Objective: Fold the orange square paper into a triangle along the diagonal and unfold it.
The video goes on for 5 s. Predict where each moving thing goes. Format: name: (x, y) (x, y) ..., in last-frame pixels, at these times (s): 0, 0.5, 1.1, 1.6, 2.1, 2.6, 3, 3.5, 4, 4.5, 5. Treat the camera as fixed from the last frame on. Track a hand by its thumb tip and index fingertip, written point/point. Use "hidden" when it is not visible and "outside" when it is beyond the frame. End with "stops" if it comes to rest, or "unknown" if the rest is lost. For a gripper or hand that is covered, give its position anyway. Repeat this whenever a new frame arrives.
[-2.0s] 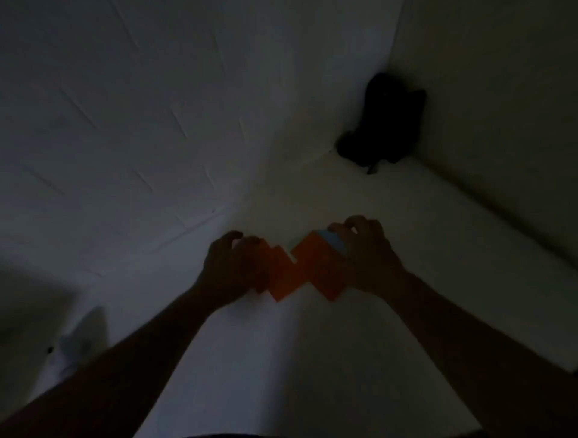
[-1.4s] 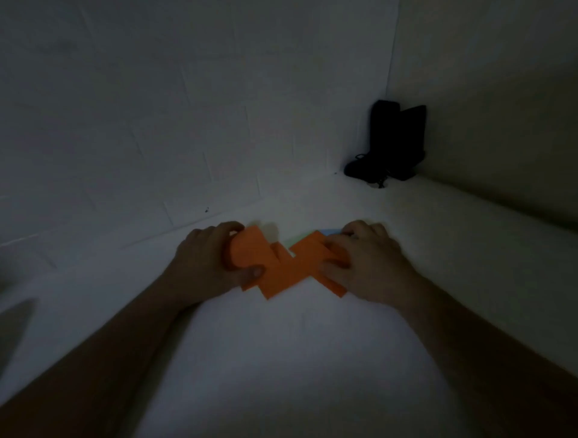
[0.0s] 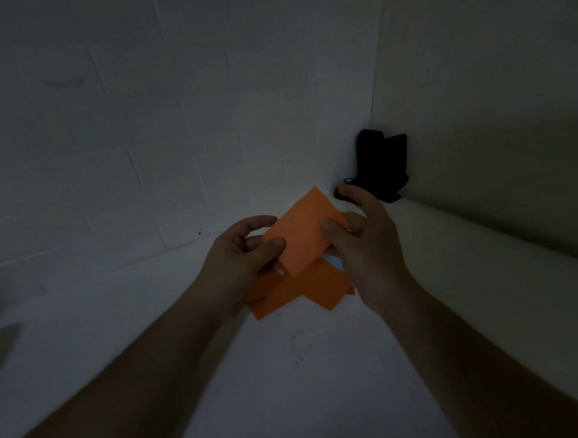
orange square paper: (304, 231) (295, 238) (284, 244) (294, 225) (293, 234) (304, 248) (301, 253) (306, 258) (307, 261) (311, 257) (299, 272)
left hand: (281, 244)/(279, 225) (276, 242)/(266, 213) (265, 227)/(243, 199) (281, 240)/(284, 230) (273, 237)/(276, 218) (280, 243)/(290, 234) (275, 239)/(282, 231) (275, 239)/(287, 235) (285, 244)/(284, 229) (291, 251)/(290, 233) (290, 251)/(297, 240)
right hand: (327, 220)/(341, 185) (315, 241)/(326, 198) (307, 253)/(296, 239) (315, 243)/(313, 235) (327, 232)/(323, 209) (321, 236)/(314, 229) (320, 239)/(314, 225) (328, 236)/(314, 232) (319, 236)/(318, 221) (319, 230)/(315, 231) (304, 251)/(302, 250)

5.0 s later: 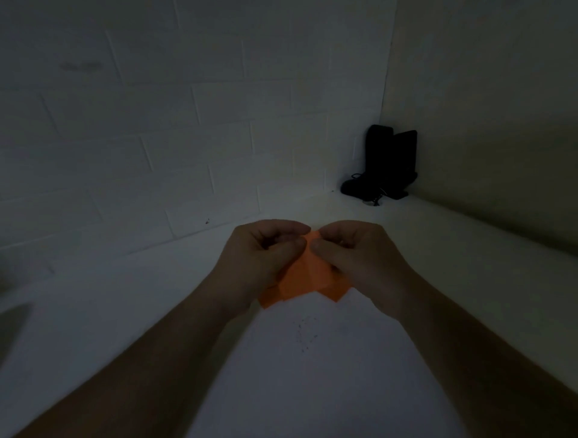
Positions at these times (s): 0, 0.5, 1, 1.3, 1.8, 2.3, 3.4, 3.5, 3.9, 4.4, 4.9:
orange square paper: (307, 262) (317, 203) (304, 206) (310, 207) (314, 200) (324, 200) (319, 205) (318, 204) (314, 202) (310, 201) (307, 201)
left hand: (299, 241)/(307, 230) (306, 228)/(314, 235) (309, 233)/(309, 245) (300, 230)/(297, 243) (299, 232)/(301, 246) (302, 234)/(303, 245) (298, 235)/(285, 252) (296, 234)/(283, 252) (293, 232)/(279, 251) (291, 232)/(276, 251) (287, 229)/(272, 249)
right hand: (313, 241)/(311, 240) (320, 227)/(319, 234) (312, 237)/(307, 241) (319, 236)/(326, 244) (328, 228)/(335, 239) (315, 234)/(316, 248) (322, 233)/(326, 249) (321, 232)/(323, 246) (323, 230)/(321, 241) (325, 229)/(323, 239) (327, 227)/(324, 232)

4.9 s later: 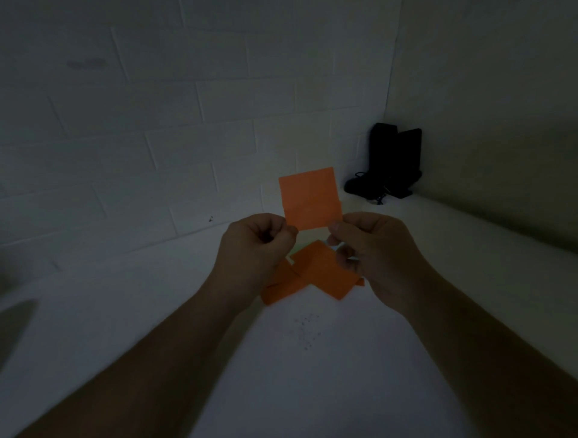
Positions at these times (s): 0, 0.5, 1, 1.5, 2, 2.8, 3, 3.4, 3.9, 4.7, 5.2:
orange square paper: (311, 199) (308, 191) (302, 191) (309, 189) (300, 206) (308, 216) (314, 222) (321, 235) (306, 250) (301, 240) (301, 238)
left hand: (291, 227)/(276, 247) (296, 225)/(304, 231) (299, 220)/(302, 230) (289, 215)/(296, 228) (285, 221)/(282, 226) (282, 220)/(287, 220) (291, 226)/(291, 206) (287, 230)/(307, 209) (305, 233)/(287, 194) (291, 227)/(295, 206) (294, 226)/(294, 200)
right hand: (331, 225)/(328, 230) (332, 219)/(327, 228) (323, 221)/(319, 229) (329, 220)/(325, 229) (318, 237)/(316, 247) (315, 245)/(307, 224) (320, 238)/(314, 216) (343, 211)/(357, 171) (321, 238)/(321, 212) (318, 252)/(312, 214) (325, 243)/(322, 232)

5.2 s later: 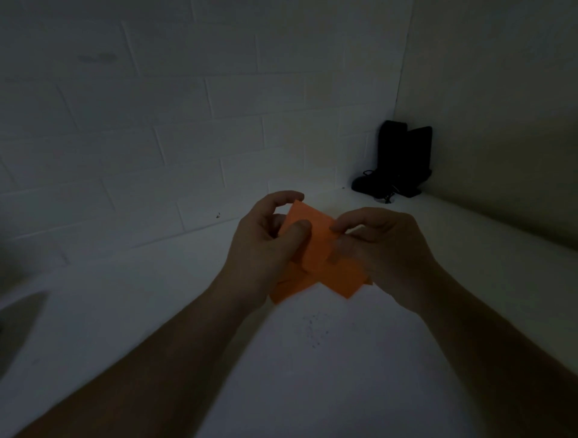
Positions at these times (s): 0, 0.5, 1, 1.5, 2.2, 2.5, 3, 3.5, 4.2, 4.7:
orange square paper: (310, 236) (317, 237) (314, 243) (310, 236) (321, 240) (318, 235) (335, 228) (316, 213) (330, 223) (346, 222)
left hand: (303, 223)/(304, 197) (327, 236)/(305, 178) (321, 241)/(295, 193) (315, 235)/(287, 191) (320, 251)/(289, 182) (312, 241)/(278, 181) (311, 231)/(292, 202) (294, 224)/(295, 219) (311, 240)/(319, 239) (323, 239)/(329, 233)
right hand: (334, 241)/(332, 230) (334, 229)/(338, 211) (333, 230)/(339, 201) (342, 231)/(343, 206) (336, 242)/(334, 198) (327, 247)/(334, 183) (340, 233)/(360, 172) (338, 248)/(321, 223) (322, 244)/(326, 230) (335, 224)/(345, 225)

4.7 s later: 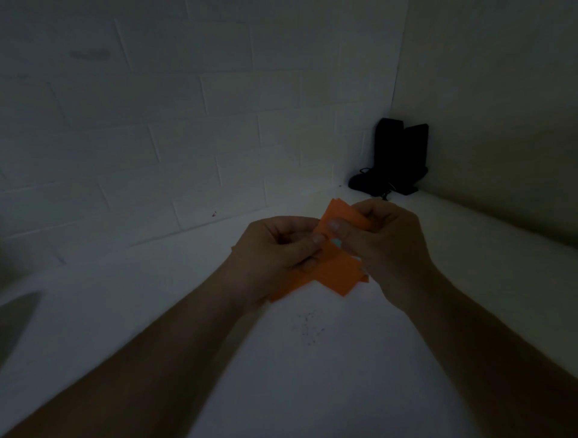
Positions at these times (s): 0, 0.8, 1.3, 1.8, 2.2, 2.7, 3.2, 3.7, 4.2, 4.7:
orange square paper: (341, 219) (330, 220) (334, 225) (323, 214) (322, 213) (321, 207) (342, 207) (339, 209) (333, 211) (330, 209)
left hand: (318, 237)/(325, 230) (307, 228)/(311, 213) (311, 230)/(312, 217) (302, 225)/(302, 212) (300, 223)/(301, 213) (299, 219)/(299, 209) (310, 224)/(310, 206) (315, 227)/(311, 207) (312, 226)/(299, 204) (309, 224)/(295, 202)
right hand: (330, 222)/(340, 222) (332, 218)/(336, 202) (341, 213)/(341, 197) (328, 222)/(335, 192) (339, 220)/(339, 215) (332, 215)/(337, 207) (322, 225)/(321, 233) (323, 228)/(320, 239) (321, 228)/(321, 236) (323, 225)/(328, 236)

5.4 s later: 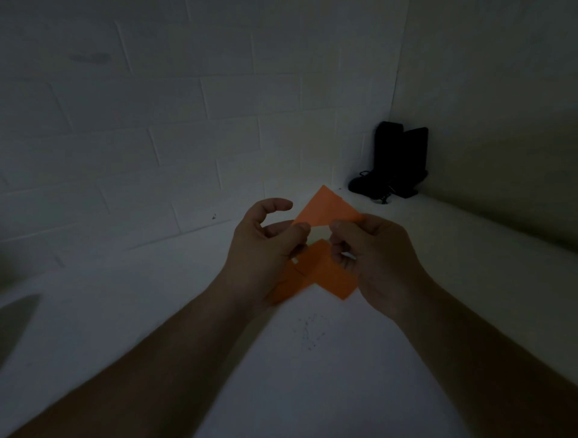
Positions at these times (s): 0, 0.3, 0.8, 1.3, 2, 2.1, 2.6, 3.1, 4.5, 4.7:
orange square paper: (326, 210) (324, 208) (322, 206) (320, 203) (338, 196) (341, 199) (338, 204) (333, 203) (323, 251) (323, 254)
left hand: (305, 227)/(293, 206) (303, 225)/(291, 205) (301, 223)/(287, 203) (297, 222)/(283, 202) (307, 234)/(302, 207) (308, 236)/(303, 207) (304, 235)/(299, 205) (304, 231)/(306, 218) (311, 230)/(316, 225) (306, 227)/(314, 229)
right hand: (331, 225)/(334, 235) (332, 224)/(336, 237) (338, 219)/(338, 230) (347, 214)/(351, 223) (328, 221)/(325, 228) (319, 226)/(315, 232) (327, 224)/(334, 233) (360, 212)/(367, 216) (324, 235)/(323, 236) (323, 233)/(321, 236)

